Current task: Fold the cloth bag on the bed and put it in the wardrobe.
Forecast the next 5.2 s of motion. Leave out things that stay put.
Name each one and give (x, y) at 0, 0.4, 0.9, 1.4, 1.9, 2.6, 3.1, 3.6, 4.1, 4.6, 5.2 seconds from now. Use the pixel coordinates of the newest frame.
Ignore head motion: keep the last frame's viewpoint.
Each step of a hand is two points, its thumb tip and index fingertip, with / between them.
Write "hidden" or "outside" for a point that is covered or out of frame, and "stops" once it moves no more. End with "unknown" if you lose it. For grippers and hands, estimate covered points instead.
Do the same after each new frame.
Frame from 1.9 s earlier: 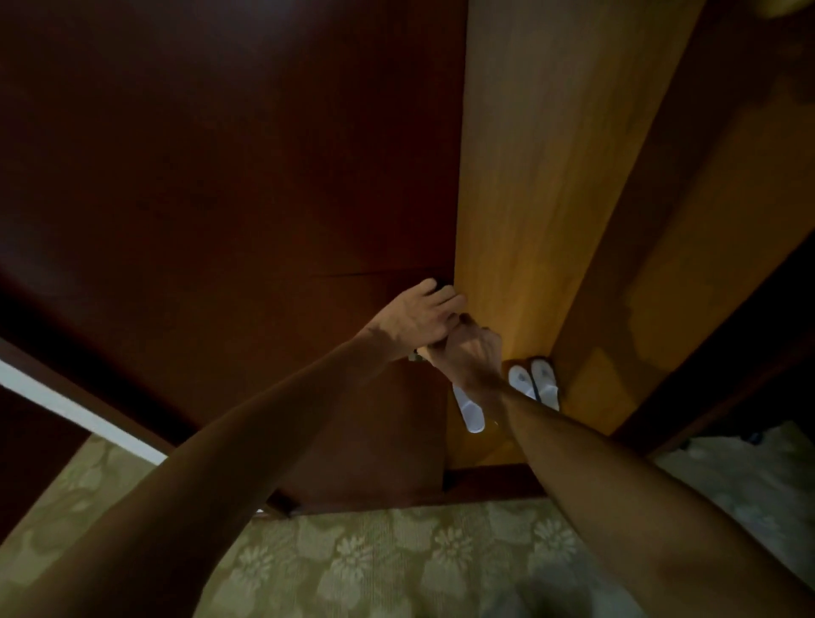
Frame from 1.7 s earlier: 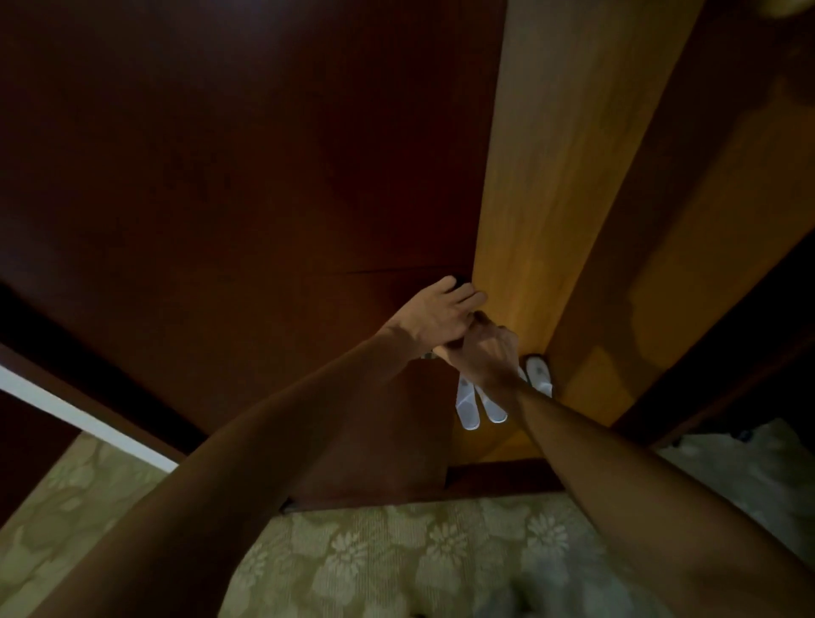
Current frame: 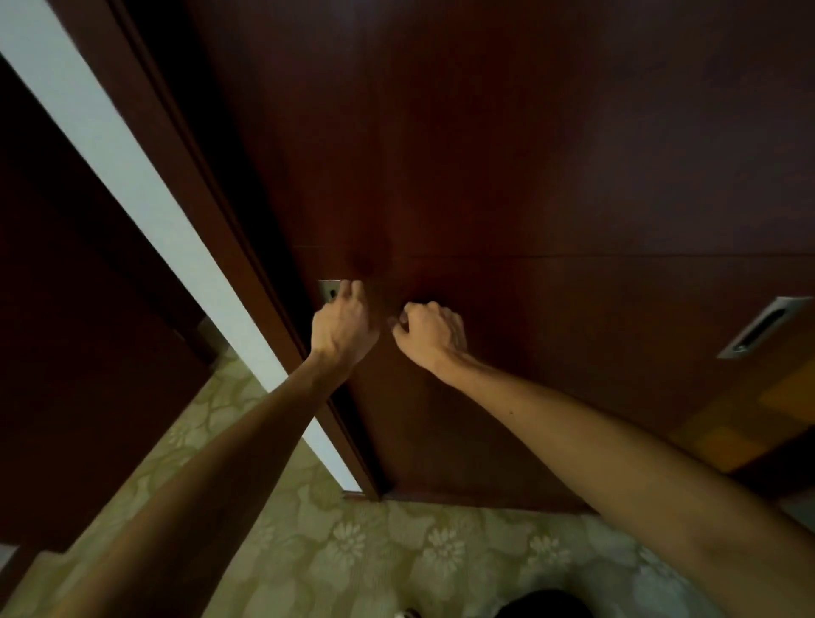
dark red sliding wardrobe door with left-edge handle: (337, 217) (336, 199) (350, 197) (384, 211) (456, 208) (540, 214) (574, 227) (601, 228) (612, 233) (607, 244) (607, 244)
dark red sliding wardrobe door with right-edge handle: (586, 255) (586, 255) (585, 227) (593, 241) (681, 241) outside outside outside outside stops
left hand: (377, 312)/(361, 294) (330, 311)/(322, 315) (345, 286)/(328, 302) (379, 296)/(358, 299) (453, 292)/(429, 299) (544, 293)/(514, 301) (571, 300)/(545, 298) (587, 301)/(554, 305) (608, 300)/(580, 300) (596, 332)/(575, 332) (611, 482)/(608, 475)
right hand: (399, 317)/(411, 319) (361, 295)/(383, 315) (394, 294)/(409, 320) (416, 296)/(434, 322) (489, 297)/(506, 324) (588, 303)/(610, 331) (624, 304)/(650, 333) (652, 305)/(679, 337) (654, 307)/(682, 341) (647, 336)/(661, 360) (670, 527)/(669, 537)

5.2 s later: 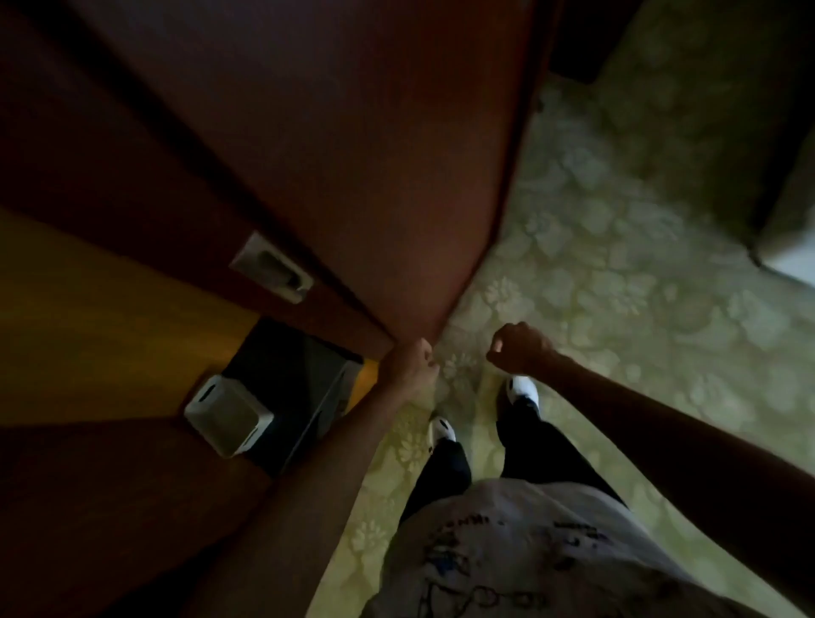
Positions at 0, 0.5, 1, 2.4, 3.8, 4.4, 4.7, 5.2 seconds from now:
left hand: (437, 364)/(430, 357) (575, 445)/(568, 451) (701, 439)/(695, 445) outside outside outside outside outside
right hand: (489, 353)/(494, 354) (655, 517)/(651, 536) outside outside outside outside outside outside

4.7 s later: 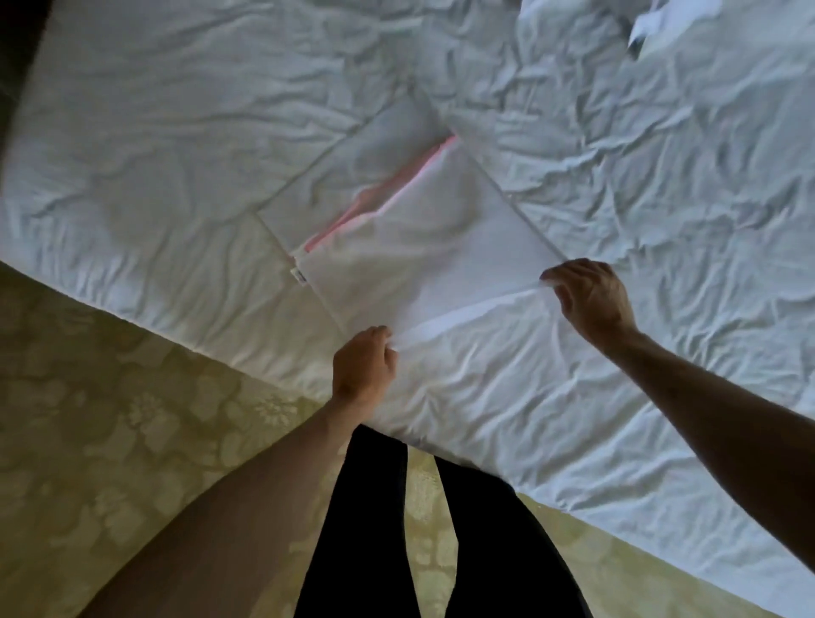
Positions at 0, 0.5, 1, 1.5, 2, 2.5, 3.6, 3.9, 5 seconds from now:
white mesh cloth bag with pink zipper: (407, 236) (423, 257) (529, 66) outside (454, 204) (447, 222) (466, 227) (466, 226) (513, 243)
left hand: (385, 348)/(386, 337) (334, 316)/(330, 316) outside outside (293, 206)/(303, 205) (322, 189)/(324, 195) (383, 142)/(369, 146) (384, 152)/(375, 160) (526, 178)/(516, 155)
right hand: (564, 287)/(550, 279) (587, 327)/(579, 323) outside outside (597, 300)/(583, 299) (573, 262)/(560, 266) (336, 252)/(363, 214) (357, 240)/(367, 222) (552, 257)/(577, 270)

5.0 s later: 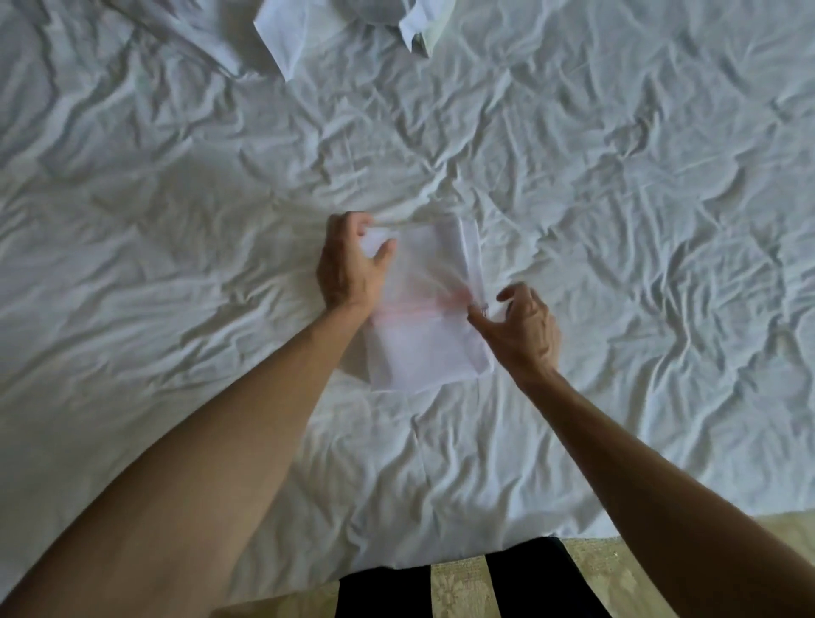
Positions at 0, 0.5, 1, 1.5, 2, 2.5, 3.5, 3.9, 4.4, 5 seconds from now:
white mesh cloth bag with pink zipper: (424, 306) (418, 305) (414, 328) (416, 359) (422, 364) (417, 366) outside outside outside outside
left hand: (393, 245)/(369, 227) (370, 267)/(355, 263) (346, 294)/(347, 280) (346, 398)/(358, 386) (386, 364)/(374, 388) (396, 362)/(369, 366) outside outside outside outside
right hand: (468, 306)/(501, 300) (431, 245)/(455, 222) (470, 289)/(462, 281) (472, 367)/(462, 363) (444, 371)/(456, 365) (441, 353)/(456, 359) outside outside outside outside

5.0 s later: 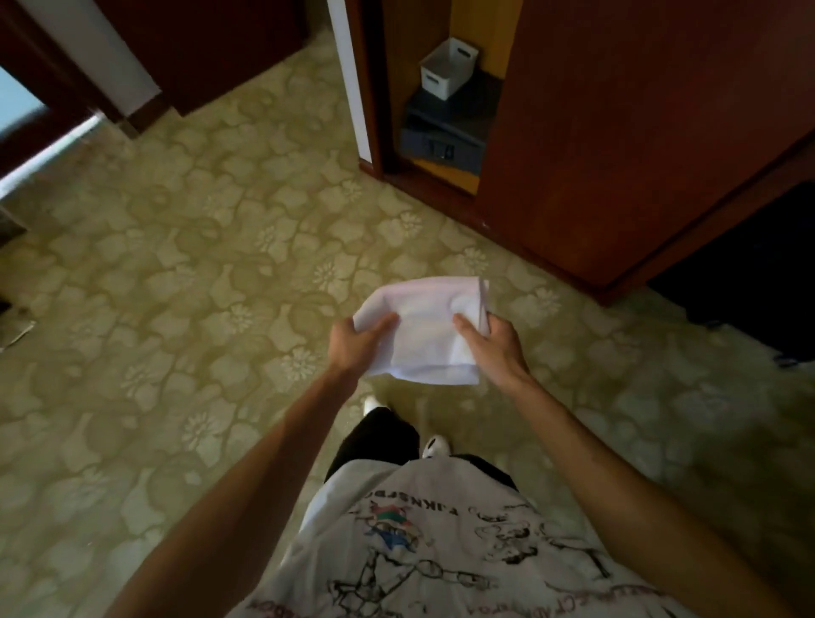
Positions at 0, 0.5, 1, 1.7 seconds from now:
white mesh cloth bag with pink zipper: (425, 329) (405, 165) (406, 54) (417, 63)
left hand: (398, 316)/(385, 323) (383, 156)/(374, 170) (386, 45)/(378, 57) (403, 57)/(398, 58)
right hand: (454, 316)/(459, 331) (427, 146)/(430, 160) (425, 43)/(427, 50) (433, 57)/(435, 65)

